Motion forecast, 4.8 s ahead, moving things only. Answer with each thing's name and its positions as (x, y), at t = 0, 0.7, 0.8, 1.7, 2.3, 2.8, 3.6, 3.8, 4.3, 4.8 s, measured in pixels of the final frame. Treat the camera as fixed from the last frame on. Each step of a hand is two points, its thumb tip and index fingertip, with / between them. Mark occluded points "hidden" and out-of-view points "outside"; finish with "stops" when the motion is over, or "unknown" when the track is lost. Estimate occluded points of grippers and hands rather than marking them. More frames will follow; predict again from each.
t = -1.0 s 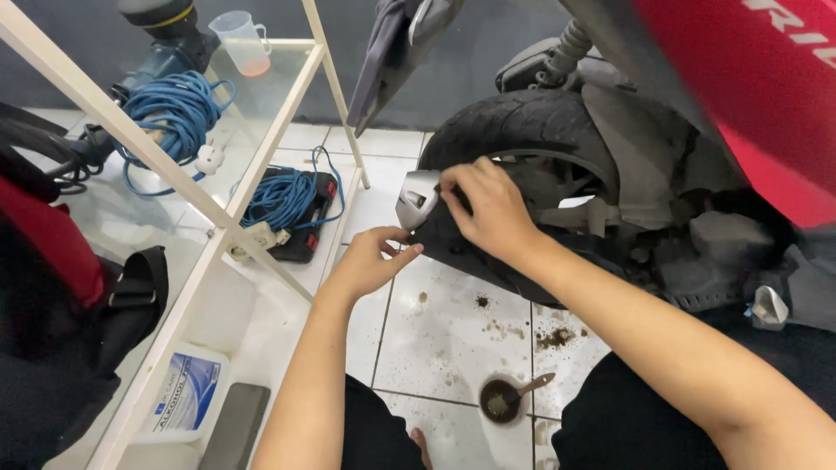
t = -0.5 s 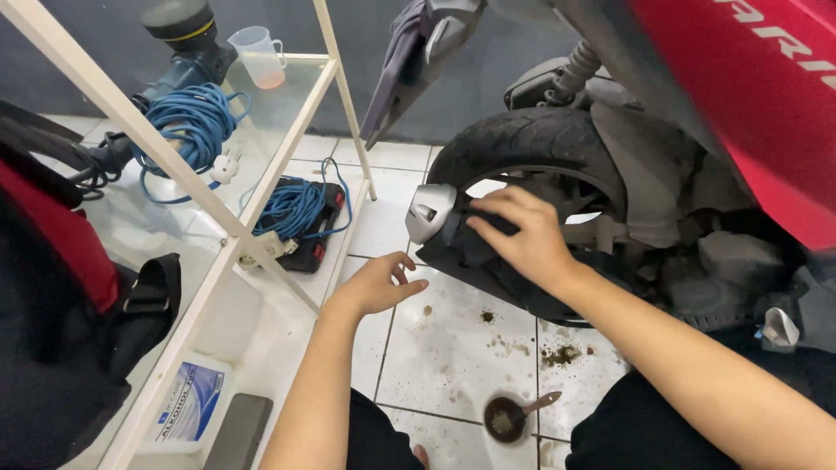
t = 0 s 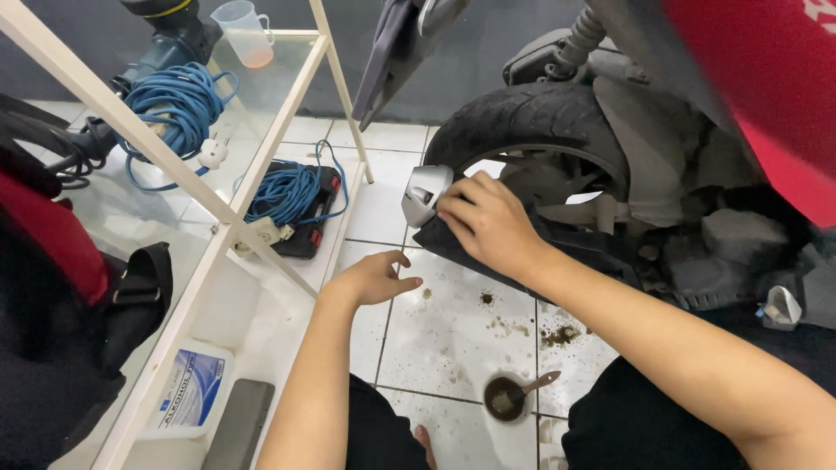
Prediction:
left hand: (423, 281)/(404, 267) (433, 238)/(416, 251) (433, 242)/(417, 258) (435, 226)/(419, 217) (442, 225)/(436, 214) (442, 226)/(436, 215) (453, 229)/(444, 195) (457, 231)/(448, 197) (449, 243)/(444, 199) (407, 247)/(419, 229)
right hand: (441, 211)/(439, 209) (452, 208)/(451, 204) (450, 210)/(449, 207) (475, 197)/(473, 194) (454, 203)/(449, 198) (455, 200)/(449, 196) (483, 225)/(477, 211) (479, 222)/(472, 217) (468, 227)/(463, 222) (444, 252)/(447, 256)

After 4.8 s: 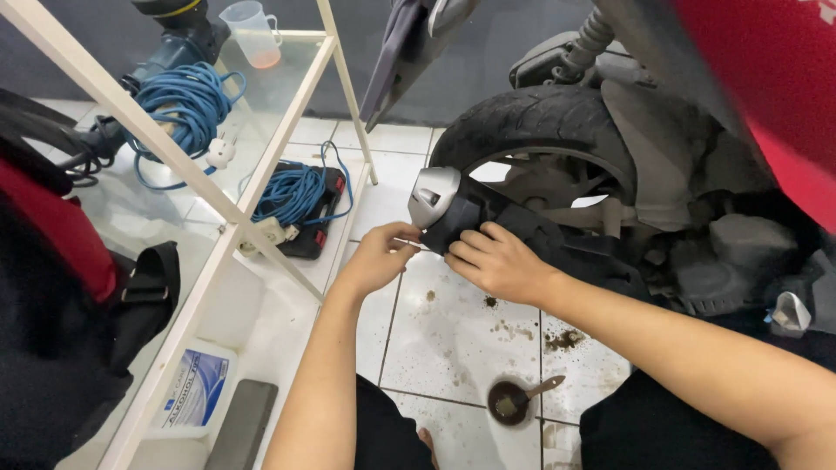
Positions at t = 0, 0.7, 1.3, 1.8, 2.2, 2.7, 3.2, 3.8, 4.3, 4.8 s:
left hand: (413, 253)/(424, 235) (400, 240)/(424, 241) (430, 247)/(424, 240) (436, 251)/(426, 232) (446, 250)/(436, 226) (451, 251)/(435, 230) (469, 251)/(465, 205) (470, 250)/(466, 209) (473, 254)/(470, 208) (486, 256)/(478, 205)
right hand: (450, 258)/(453, 262) (431, 273)/(439, 274) (455, 267)/(456, 261) (452, 266)/(455, 265) (477, 206)/(479, 200) (472, 202)/(472, 199) (499, 242)/(497, 241) (490, 233)/(491, 231) (506, 204)/(506, 204) (483, 215)/(483, 211)

